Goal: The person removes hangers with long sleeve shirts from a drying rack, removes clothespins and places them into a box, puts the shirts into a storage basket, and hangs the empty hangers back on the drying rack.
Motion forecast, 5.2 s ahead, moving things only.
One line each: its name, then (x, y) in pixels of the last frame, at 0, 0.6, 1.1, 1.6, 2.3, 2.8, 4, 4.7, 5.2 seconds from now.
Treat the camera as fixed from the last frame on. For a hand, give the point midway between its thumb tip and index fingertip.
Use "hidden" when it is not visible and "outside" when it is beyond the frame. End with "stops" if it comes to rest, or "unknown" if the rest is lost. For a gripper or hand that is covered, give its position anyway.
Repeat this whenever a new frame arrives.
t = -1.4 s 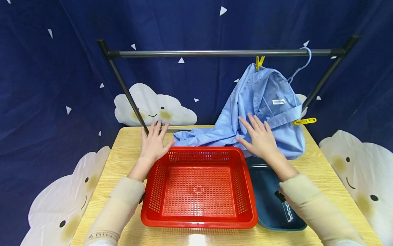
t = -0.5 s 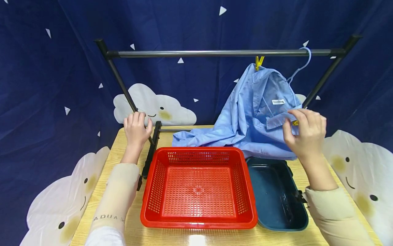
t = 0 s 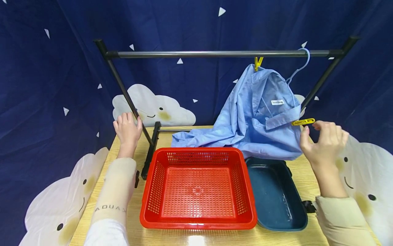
light blue shirt on a hanger: (262, 110) (262, 110) (262, 110) (262, 110) (262, 110) (262, 110) (258, 109) (250, 112) (242, 116)
yellow clothespin: (303, 122) (303, 122) (303, 122) (303, 122) (304, 121) (306, 119) (308, 119) (297, 120) (283, 122)
yellow clothespin: (258, 64) (258, 64) (258, 64) (258, 64) (256, 65) (255, 65) (246, 54) (228, 63) (211, 74)
right hand: (314, 126) (302, 133) (300, 131) (301, 131) (304, 130) (306, 129) (307, 128) (299, 129) (286, 131)

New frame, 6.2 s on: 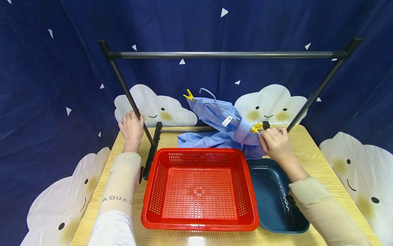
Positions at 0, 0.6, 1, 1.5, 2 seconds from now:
light blue shirt on a hanger: (223, 124) (220, 124) (214, 122) (209, 119) (208, 112)
yellow clothespin: (257, 128) (254, 126) (254, 123) (253, 118) (260, 110)
yellow clothespin: (189, 96) (183, 94) (171, 92) (163, 87) (158, 71)
right hand: (263, 133) (260, 132) (259, 128) (259, 123) (264, 117)

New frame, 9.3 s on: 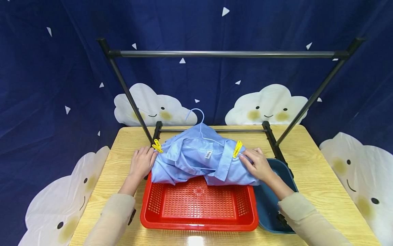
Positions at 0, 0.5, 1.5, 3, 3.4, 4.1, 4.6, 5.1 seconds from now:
yellow clothespin: (237, 149) (237, 149) (237, 151) (247, 147) (264, 145) (271, 160) (270, 168) hidden
right hand: (242, 157) (242, 158) (242, 146) (252, 144) (265, 146) (268, 161) (266, 167) (264, 171)

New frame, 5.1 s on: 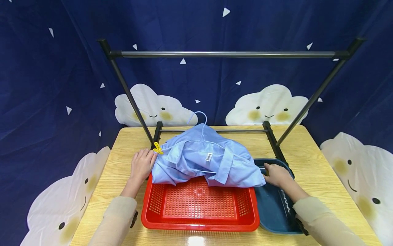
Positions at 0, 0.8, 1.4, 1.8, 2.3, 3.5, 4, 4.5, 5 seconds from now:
right hand: (264, 171) (267, 171) (267, 171) (268, 171) (267, 158) (213, 130) (192, 133) (176, 136) (164, 142)

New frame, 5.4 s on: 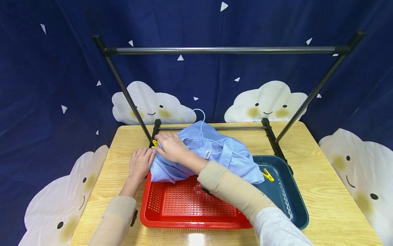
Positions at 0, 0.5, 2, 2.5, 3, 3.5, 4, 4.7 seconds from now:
yellow clothespin: (155, 143) (155, 142) (160, 141) (163, 134) (178, 124) (205, 118) (229, 124) (256, 138)
right hand: (157, 143) (157, 143) (161, 135) (164, 129) (181, 120) (208, 115) (229, 124) (256, 137)

